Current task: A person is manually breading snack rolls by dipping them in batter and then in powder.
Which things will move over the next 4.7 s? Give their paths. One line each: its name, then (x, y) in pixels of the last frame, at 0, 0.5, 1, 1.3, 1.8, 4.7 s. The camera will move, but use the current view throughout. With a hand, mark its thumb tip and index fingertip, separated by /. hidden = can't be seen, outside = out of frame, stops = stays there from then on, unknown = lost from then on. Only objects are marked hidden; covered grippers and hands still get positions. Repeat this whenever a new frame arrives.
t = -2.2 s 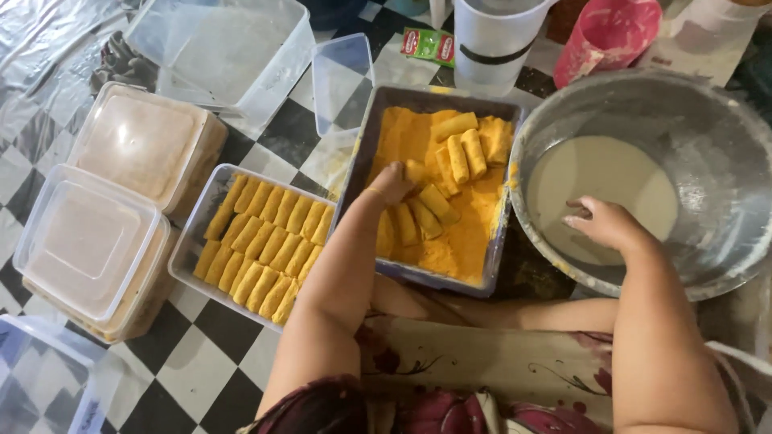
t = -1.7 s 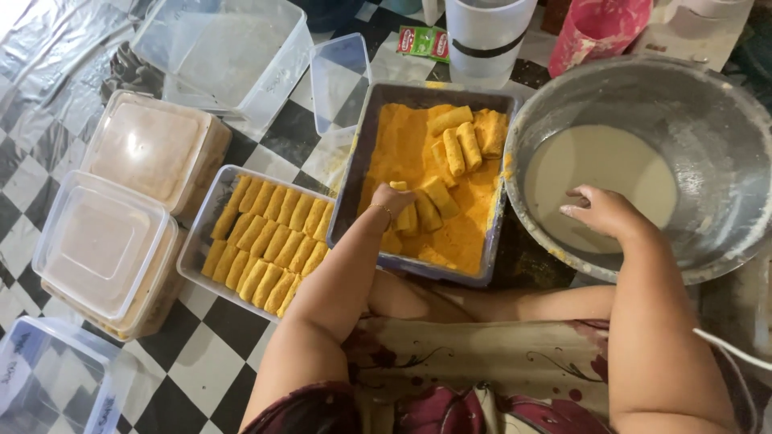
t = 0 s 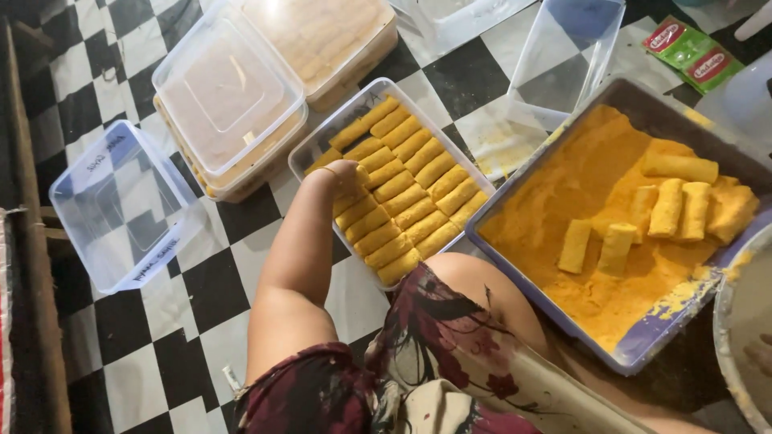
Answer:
pair of orange breaded rolls: (596, 247) (596, 247) (596, 247) (596, 247) (594, 239) (329, 172)
left hand: (337, 196)/(347, 177) (310, 166)/(311, 155) (348, 180)/(346, 182) (494, 163)/(498, 158) (587, 246)/(577, 224) (326, 164)/(324, 160)

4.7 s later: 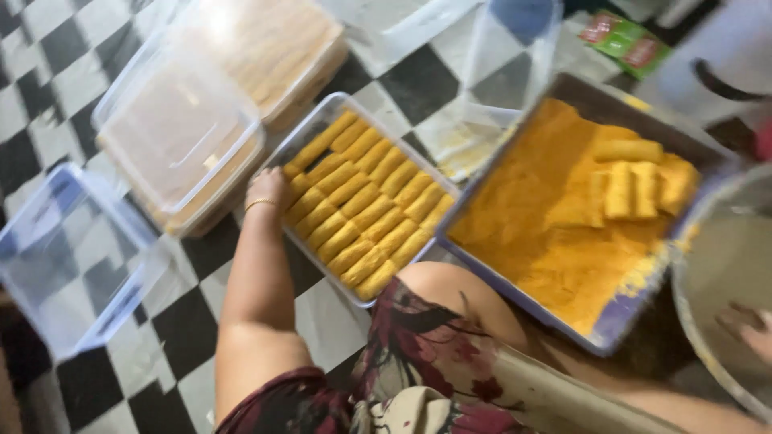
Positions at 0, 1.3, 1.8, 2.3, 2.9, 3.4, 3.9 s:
pair of orange breaded rolls: (632, 190) (582, 148) (561, 162) (569, 176) (581, 177) (423, 163) (409, 235)
left hand: (282, 179)/(279, 176) (588, 147)/(582, 144) (567, 163)/(547, 153) (578, 190)/(564, 168) (576, 186)/(575, 162) (425, 177)/(418, 158) (413, 244)/(401, 239)
right hand: (724, 317)/(728, 301) (733, 296)/(732, 278) (737, 298)/(734, 280) (728, 292)/(728, 275) (723, 292)/(725, 275) (701, 294)/(710, 279) (713, 301)/(719, 285)

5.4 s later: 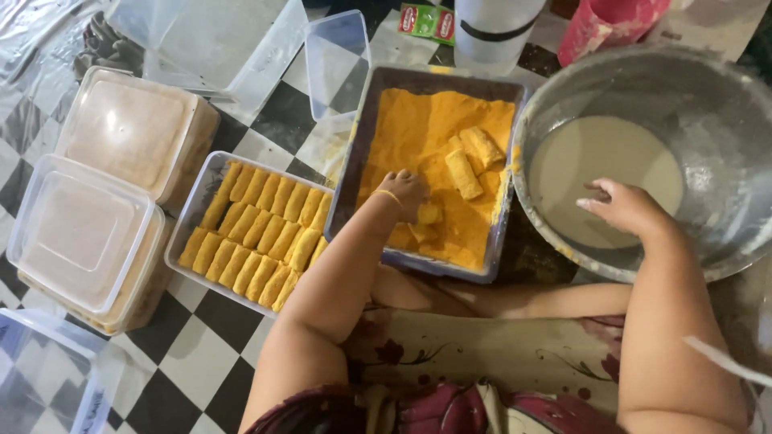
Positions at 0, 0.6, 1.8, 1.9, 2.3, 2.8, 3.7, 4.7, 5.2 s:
pair of orange breaded rolls: (425, 216) (423, 222) (410, 162) (395, 151) (276, 210) (292, 235) (281, 242) (274, 239) (274, 239)
pair of orange breaded rolls: (472, 163) (472, 163) (472, 163) (472, 163) (472, 163) (472, 163) (472, 163) (425, 200) (440, 189)
left hand: (411, 216)/(421, 202) (412, 232)/(417, 210) (411, 178)/(406, 155) (401, 166)/(392, 146) (290, 222)/(277, 211) (300, 233)/(294, 242) (275, 238)/(271, 238) (436, 199)/(423, 180) (450, 203)/(430, 185)
right hand: (585, 207)/(594, 189) (583, 205)/(593, 187) (584, 206)/(592, 188) (582, 206)/(592, 189) (605, 211)/(603, 197) (600, 212)/(607, 197) (597, 209)/(600, 196) (584, 208)/(589, 189) (586, 207)/(594, 189)

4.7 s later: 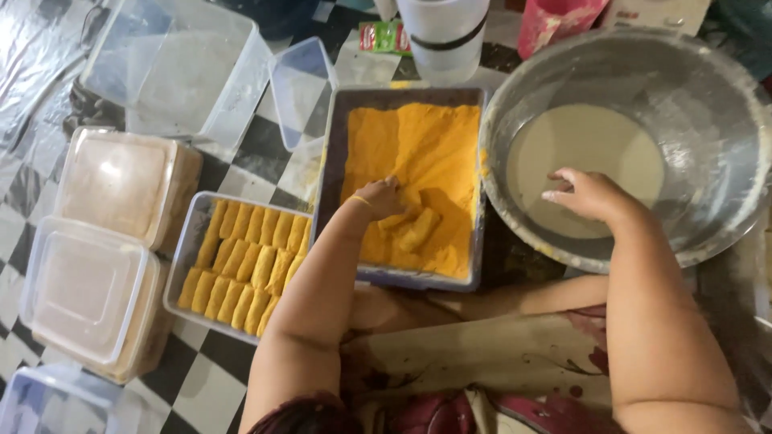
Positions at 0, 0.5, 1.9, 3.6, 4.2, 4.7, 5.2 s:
pair of orange breaded rolls: (397, 211) (407, 199) (382, 189) (223, 271) (226, 261) stops
left hand: (408, 208)/(394, 191) (418, 211)/(399, 195) (393, 181)/(395, 162) (232, 258)/(221, 249) (371, 221)/(382, 213) (407, 217)/(402, 197) (437, 243)/(424, 219)
right hand: (552, 199)/(556, 179) (553, 198)/(561, 179) (552, 199)/(560, 180) (570, 216)/(579, 203) (553, 209)/(559, 192) (545, 200)/(553, 178) (561, 203)/(568, 185)

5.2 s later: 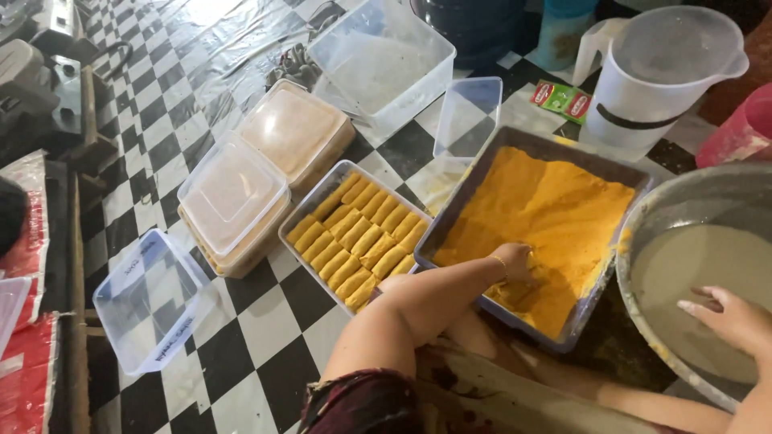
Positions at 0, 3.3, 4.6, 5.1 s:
right hand: (685, 308)/(699, 294) (765, 247)/outside outside outside

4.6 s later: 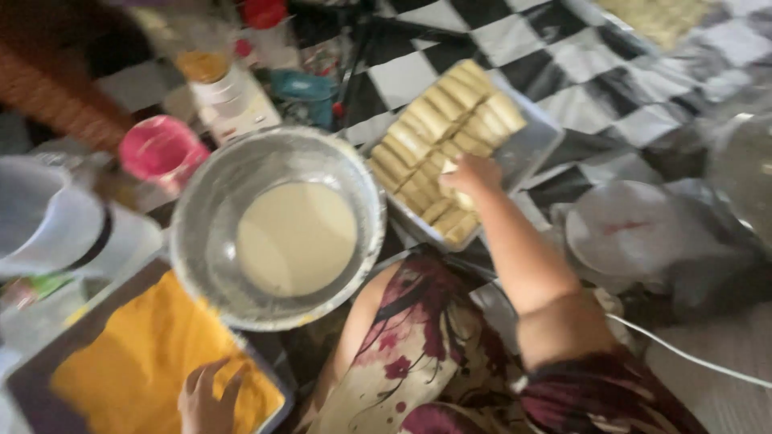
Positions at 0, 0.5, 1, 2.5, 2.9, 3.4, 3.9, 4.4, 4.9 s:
bunch of pale unbreaded rolls: (461, 184) (478, 182) (475, 175) (271, 235) stops
bunch of pale unbreaded rolls: (454, 221) (454, 221) (454, 221) (454, 221) (455, 215) (448, 210) (453, 209) (459, 207) (338, 211)
right hand: (447, 180)/(465, 167) (460, 177)/(476, 163) (472, 163)/(486, 161) (455, 187)/(482, 187) (445, 198)/(467, 200) (424, 197)/(438, 176) (440, 188)/(449, 184) (451, 197)/(461, 174) (322, 207)/(315, 191)

